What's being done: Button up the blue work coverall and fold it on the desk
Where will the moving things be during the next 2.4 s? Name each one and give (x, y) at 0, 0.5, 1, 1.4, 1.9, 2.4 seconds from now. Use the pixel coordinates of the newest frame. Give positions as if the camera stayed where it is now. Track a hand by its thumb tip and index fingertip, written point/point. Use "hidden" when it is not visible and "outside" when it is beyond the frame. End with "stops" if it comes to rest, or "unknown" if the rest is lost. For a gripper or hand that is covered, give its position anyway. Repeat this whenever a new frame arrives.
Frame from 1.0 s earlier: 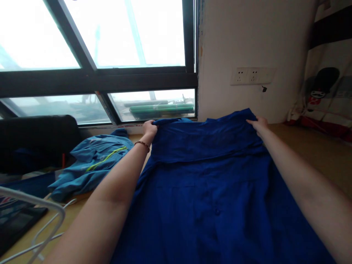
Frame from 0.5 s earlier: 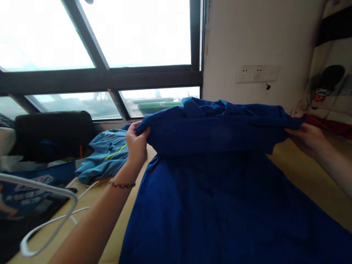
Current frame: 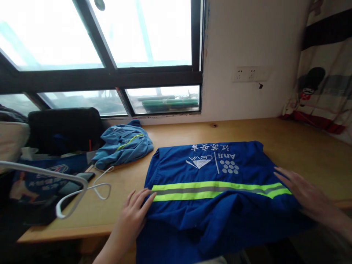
dark blue work coverall with reflective stripe: (215, 194) (213, 198) (221, 209) (219, 196) (217, 188) (215, 173)
left hand: (141, 209)/(157, 197) (148, 204)/(164, 193) (160, 257)/(176, 244) (154, 207)/(167, 198) (167, 223)/(186, 212) (192, 183)/(189, 184)

